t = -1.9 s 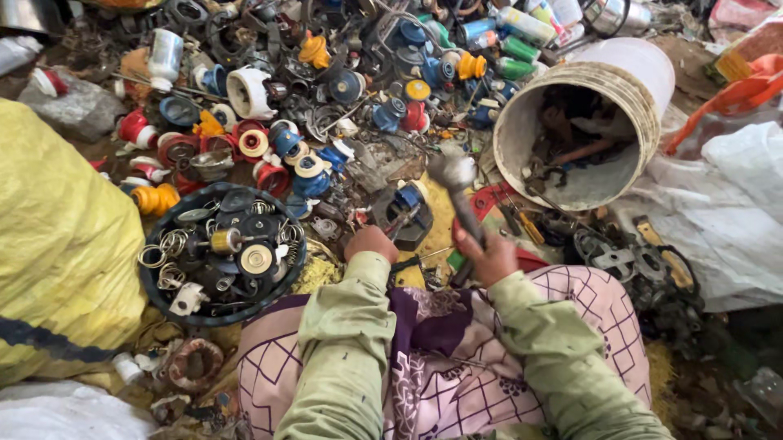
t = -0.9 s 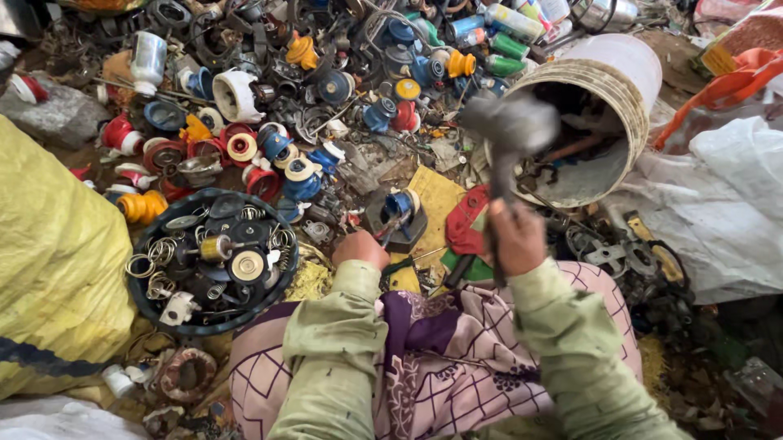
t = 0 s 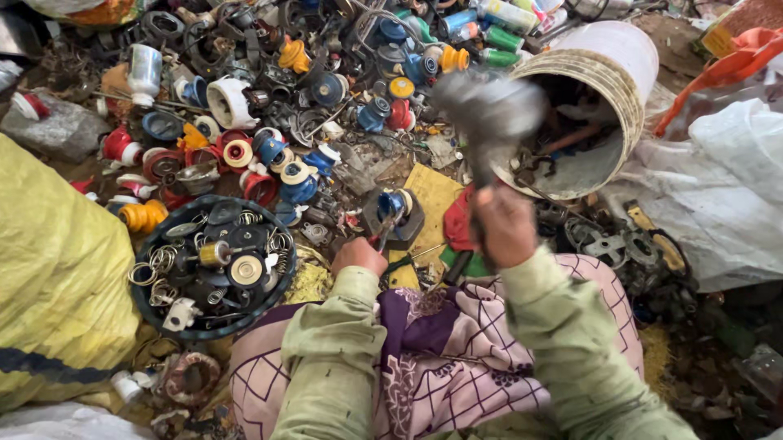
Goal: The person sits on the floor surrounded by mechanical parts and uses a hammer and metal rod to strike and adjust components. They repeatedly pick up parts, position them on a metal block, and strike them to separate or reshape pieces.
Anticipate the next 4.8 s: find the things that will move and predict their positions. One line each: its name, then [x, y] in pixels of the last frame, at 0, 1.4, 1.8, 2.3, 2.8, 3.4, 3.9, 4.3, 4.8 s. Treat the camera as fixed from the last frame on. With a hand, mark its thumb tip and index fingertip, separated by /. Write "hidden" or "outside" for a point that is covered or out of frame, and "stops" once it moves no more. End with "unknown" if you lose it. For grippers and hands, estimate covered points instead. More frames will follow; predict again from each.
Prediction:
metal hammer: [485, 153] [438, 182] [442, 189] [479, 156] [479, 244] [466, 241] stops
red-handled pliers: [383, 231] [387, 232] [392, 226] [387, 230] [381, 221] [371, 231] [366, 249] [367, 249] [359, 226]
blue gas regulator housing: [393, 204] [401, 198] [402, 199] [400, 198] [400, 182] [395, 193] [406, 226] [403, 224] [401, 197]
left hand: [381, 255]/[369, 253] [383, 252]/[374, 252] [384, 250]/[375, 249] [384, 256]/[373, 254] [375, 252]/[367, 217] [358, 262]/[359, 225] [358, 271]/[351, 244] [351, 268]/[344, 251] [349, 241]/[357, 218]
right hand: [481, 196]/[476, 215] [450, 200]/[452, 199] [458, 218]/[464, 243] [470, 194]/[469, 205] [463, 240]/[477, 259] [447, 240]/[457, 252] [450, 241]/[461, 255] [451, 239]/[461, 252] [445, 238]/[451, 250]

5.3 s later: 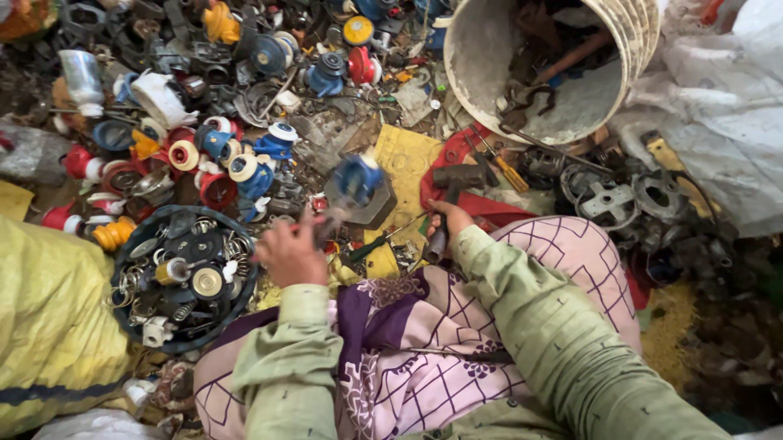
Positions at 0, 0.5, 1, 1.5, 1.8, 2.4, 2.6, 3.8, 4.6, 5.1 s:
metal hammer: [450, 198] [451, 205] [456, 211] [446, 214] [434, 232] [364, 255] [377, 218] [454, 220] [428, 215] [411, 205]
red-handled pliers: [324, 224] [331, 259] [331, 252] [336, 259] [336, 257] [340, 261] [340, 259] outside [362, 259] [353, 276]
blue gas regulator housing: [357, 178] [368, 230] [366, 219] [370, 229] [372, 223] [375, 235] [374, 235] hidden hidden hidden
left hand: [307, 248]/[307, 213] [313, 279]/[310, 264] [319, 272]/[311, 258] [322, 277]/[315, 269] [326, 271]/[315, 268] [328, 275]/[318, 271] [330, 275]/[321, 270] outside [365, 282]/[350, 273] [378, 250]/[358, 248]
right hand: [430, 199]/[435, 207] [430, 193]/[438, 205] [430, 190]/[438, 200] [431, 188]/[441, 198] [433, 205]/[443, 212] [423, 233]/[435, 217] [419, 213]/[440, 207] [446, 191]/[485, 160] [454, 205]/[464, 190] [423, 227]/[415, 218]

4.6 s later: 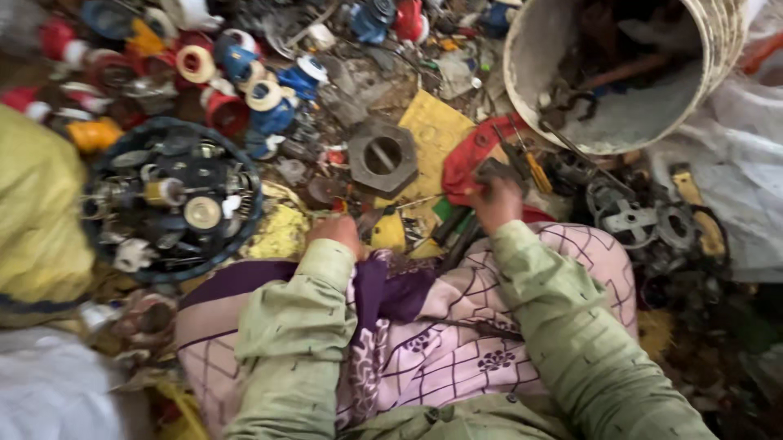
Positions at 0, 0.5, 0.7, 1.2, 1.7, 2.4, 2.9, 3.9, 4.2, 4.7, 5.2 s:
red-handled pliers: [365, 225] [355, 244] stops
metal coil spring: hidden hidden [426, 200] [364, 205] [357, 208] [353, 195] [354, 198] [341, 198] [342, 196] [349, 172] [131, 175]
left hand: [360, 248]/[344, 236] [386, 219]/[364, 212] [390, 216]/[371, 211] [354, 167]/[376, 184] [357, 179]/[368, 188] [348, 172]/[364, 177] [356, 172]/[366, 177] [341, 171]/[349, 169] [339, 166]/[347, 167] [335, 159]/[349, 147] [141, 172]/[119, 160]
right hand: [466, 192]/[478, 179] [428, 207]/[421, 196] [433, 204]/[428, 191] [454, 157]/[466, 135] [428, 165]/[428, 146] [460, 151]/[460, 135] [453, 167]/[450, 160] outside outside [444, 199]/[451, 185] [445, 205]/[447, 199]

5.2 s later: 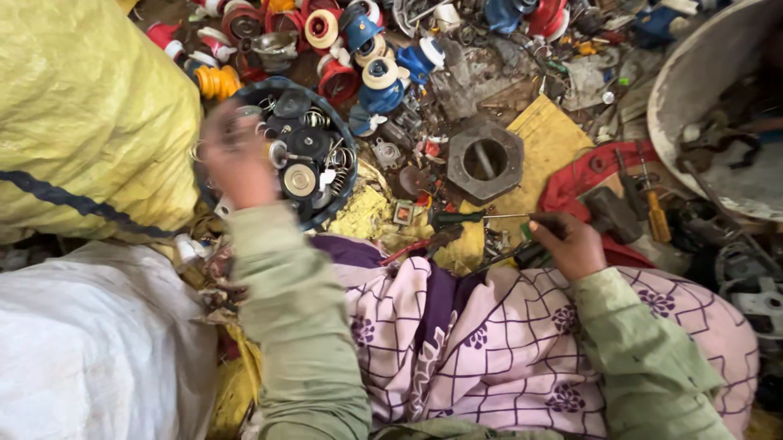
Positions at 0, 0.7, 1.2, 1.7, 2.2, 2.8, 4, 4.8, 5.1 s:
metal coil spring: [245, 132] [240, 159] stops
left hand: [252, 129]/[237, 114] [200, 147]/[202, 144] [199, 138]/[196, 137] [411, 149]/[407, 132] [399, 147]/[395, 145] [419, 150]/[413, 150] [443, 144]/[444, 147] [437, 155]/[436, 151] [434, 133]/[436, 130]
right hand: [534, 228]/[537, 220] [534, 227]/[537, 220] [531, 229]/[535, 221] [524, 232]/[530, 224] [521, 235]/[524, 227] [520, 239]/[524, 231] [529, 244]/[530, 236] stops

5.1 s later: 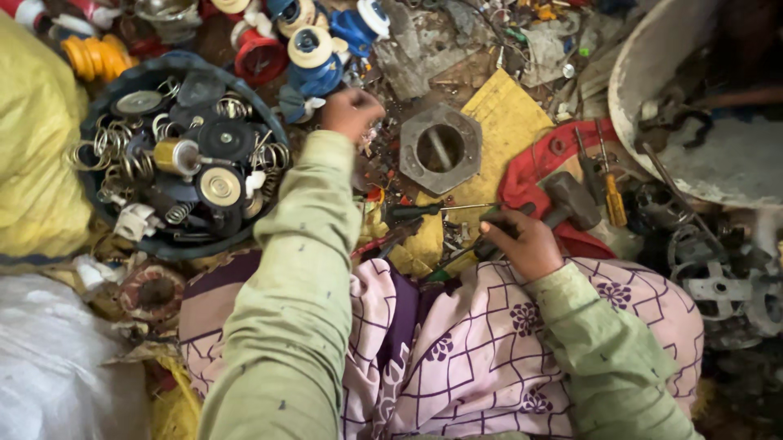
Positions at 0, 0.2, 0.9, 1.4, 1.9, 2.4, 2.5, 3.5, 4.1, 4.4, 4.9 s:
left hand: [382, 110]/[384, 107] [388, 138]/[391, 135] [374, 184]/[377, 171] [360, 176]/[359, 176] [370, 176]/[365, 171] [362, 191]/[356, 183] [362, 184]/[360, 181] [396, 191]/[384, 181] [420, 187]/[415, 185] [449, 225]/[442, 224] [450, 215]/[449, 210]
right hand: [485, 229]/[488, 219] [487, 228]/[489, 218] [479, 224]/[483, 216] [468, 221]/[472, 213] [466, 222]/[469, 214] [466, 223]/[470, 214] [466, 223]/[470, 214] [474, 219]/[480, 212] [480, 213]/[484, 206] stops

